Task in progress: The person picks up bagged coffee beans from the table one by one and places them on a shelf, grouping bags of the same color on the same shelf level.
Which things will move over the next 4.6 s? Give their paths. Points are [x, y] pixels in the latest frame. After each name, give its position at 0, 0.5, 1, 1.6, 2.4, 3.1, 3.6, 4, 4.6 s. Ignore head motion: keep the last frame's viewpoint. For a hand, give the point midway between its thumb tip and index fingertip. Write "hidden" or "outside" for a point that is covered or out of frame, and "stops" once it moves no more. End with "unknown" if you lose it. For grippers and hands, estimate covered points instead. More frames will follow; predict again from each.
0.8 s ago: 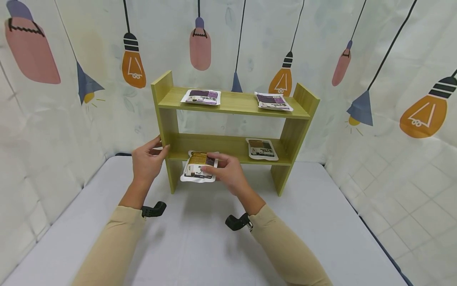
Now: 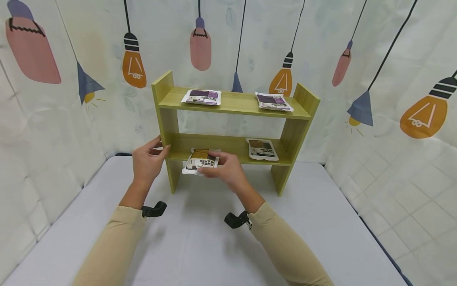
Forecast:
white and yellow-brown coffee bean bag: [201, 161] [201, 161] [202, 157] [204, 154] [203, 151] [204, 148] stops

